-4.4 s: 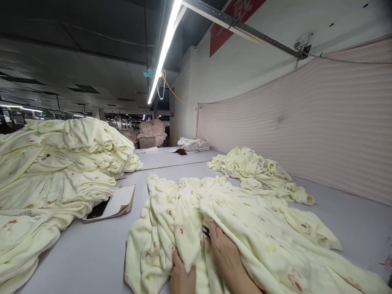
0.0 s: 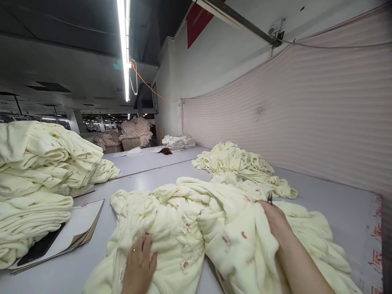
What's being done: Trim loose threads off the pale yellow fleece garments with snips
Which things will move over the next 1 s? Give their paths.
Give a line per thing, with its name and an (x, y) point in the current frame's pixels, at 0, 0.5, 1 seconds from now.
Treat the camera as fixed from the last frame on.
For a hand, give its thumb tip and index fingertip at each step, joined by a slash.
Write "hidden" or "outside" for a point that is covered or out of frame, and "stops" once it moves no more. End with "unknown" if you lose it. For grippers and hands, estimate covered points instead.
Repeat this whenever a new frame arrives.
black thread snips: (270, 199) (249, 207) (200, 235)
left hand: (151, 251)/(152, 241) (188, 235)/(188, 233) (176, 236)/(177, 242)
right hand: (253, 198)/(253, 199) (245, 207)/(253, 208) (196, 239)/(197, 239)

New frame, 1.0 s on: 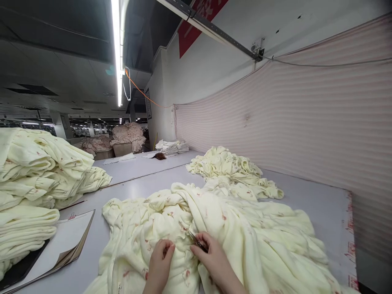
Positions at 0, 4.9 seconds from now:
pale yellow fleece garment: (187, 237) (163, 257)
black thread snips: (197, 241) (220, 213)
left hand: (172, 244)/(173, 250) outside
right hand: (193, 245)/(194, 245) (213, 215)/(222, 208)

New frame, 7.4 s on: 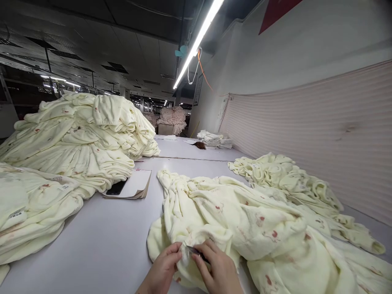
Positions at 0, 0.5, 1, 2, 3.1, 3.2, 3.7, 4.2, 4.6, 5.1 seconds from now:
pale yellow fleece garment: (230, 227) (215, 223) (219, 220) (223, 219) (222, 207) (228, 208) (240, 201) (240, 220) (240, 224) (235, 226)
black thread snips: (197, 253) (245, 197) (259, 194) (229, 209) (254, 184) (263, 177) (275, 182) (289, 188) (305, 195) (218, 227)
left hand: (184, 252)/(191, 248) (175, 235)/(173, 225) (166, 229)/(167, 229) (187, 246)/(186, 244) unknown
right hand: (199, 255)/(195, 253) (235, 194)/(236, 197) (251, 194)/(258, 187) (218, 203)/(222, 209) (241, 182)/(242, 186) (253, 172)/(253, 177) unknown

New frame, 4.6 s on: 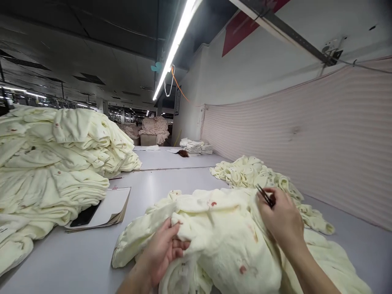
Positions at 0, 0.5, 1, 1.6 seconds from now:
black thread snips: (265, 196) (194, 245) (200, 228) (195, 243)
left hand: (182, 222)/(183, 220) (154, 233)/(156, 232) (168, 279)/(172, 278) (161, 288)/(175, 276)
right hand: (259, 195)/(263, 193) (193, 242)/(184, 231) (199, 225)/(194, 221) (200, 245)/(192, 238)

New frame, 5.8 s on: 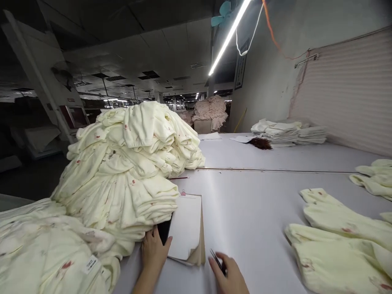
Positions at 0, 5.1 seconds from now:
black thread snips: (218, 261) (222, 214)
clipped paper notepad: (186, 229) (199, 245)
left hand: (166, 235)/(155, 225) (156, 233)/(158, 229)
right hand: (215, 259)/(214, 257) (217, 217)/(218, 217)

